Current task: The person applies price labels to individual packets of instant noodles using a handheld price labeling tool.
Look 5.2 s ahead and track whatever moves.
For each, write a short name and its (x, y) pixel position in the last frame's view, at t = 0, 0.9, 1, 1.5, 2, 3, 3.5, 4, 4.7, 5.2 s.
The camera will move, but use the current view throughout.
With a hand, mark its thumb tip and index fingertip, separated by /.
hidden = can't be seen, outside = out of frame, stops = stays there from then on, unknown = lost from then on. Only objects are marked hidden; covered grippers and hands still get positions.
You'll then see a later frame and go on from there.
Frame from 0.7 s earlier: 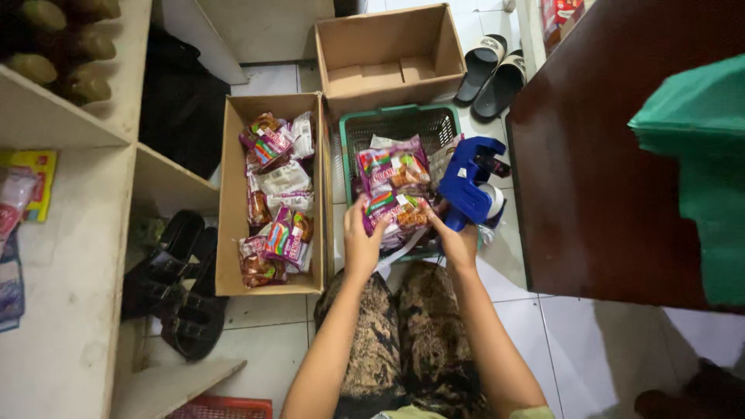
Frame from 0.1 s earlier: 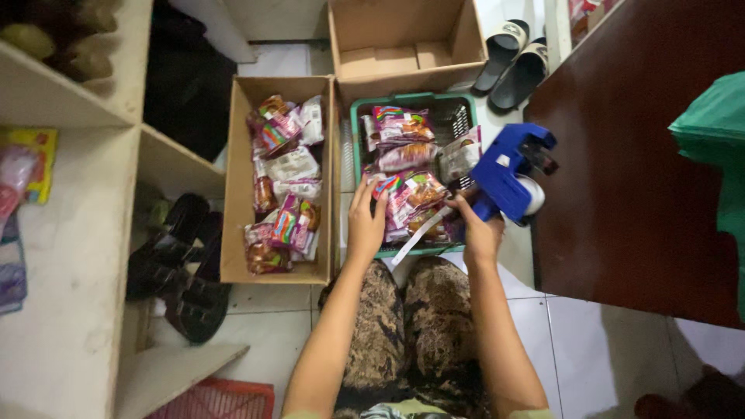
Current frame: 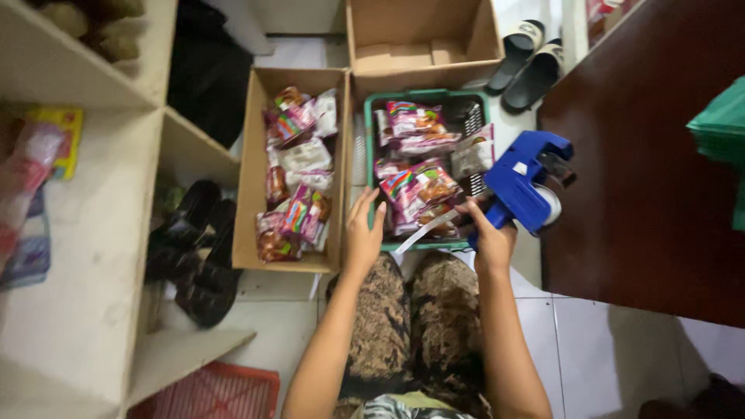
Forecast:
blue price labeling gun: (524, 180) (392, 148) (392, 146) (404, 156) (459, 214) (492, 271) (530, 272) (524, 267) (539, 264) (532, 267)
purple Indomie Rendang noodle packet: (303, 157) (303, 157) (303, 157) (293, 155) (365, 273) (405, 348) (386, 294) (422, 310) (412, 307) (409, 318)
left hand: (383, 205)/(375, 190) (315, 170)/(309, 153) (326, 167)/(314, 144) (312, 174)/(299, 159) (329, 293)/(327, 276) (400, 329)/(404, 295) (334, 294)/(338, 283) (374, 299)/(374, 267) (351, 291)/(365, 279) (355, 289)/(371, 276)
right hand: (471, 206)/(477, 201) (365, 194)/(374, 181) (365, 190)/(372, 181) (378, 202)/(386, 191) (419, 258)/(423, 244) (440, 348)/(457, 302) (461, 325)/(472, 290) (456, 327)/(474, 285) (476, 299)/(492, 277) (474, 305)/(486, 283)

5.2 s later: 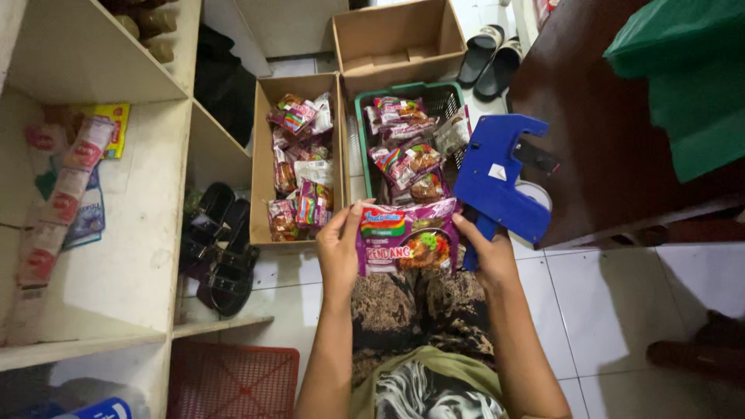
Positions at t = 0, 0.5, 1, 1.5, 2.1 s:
blue price labeling gun: (501, 182) (492, 199) (465, 216) stops
purple Indomie Rendang noodle packet: (406, 237) (353, 215) (360, 200) stops
left hand: (358, 207)/(370, 201) (298, 204)/(309, 193) (303, 188)/(314, 176) (302, 186)/(315, 177) (302, 194)/(314, 183)
right hand: (459, 220)/(468, 207) (471, 251)/(463, 248) (444, 266)/(438, 268) stops

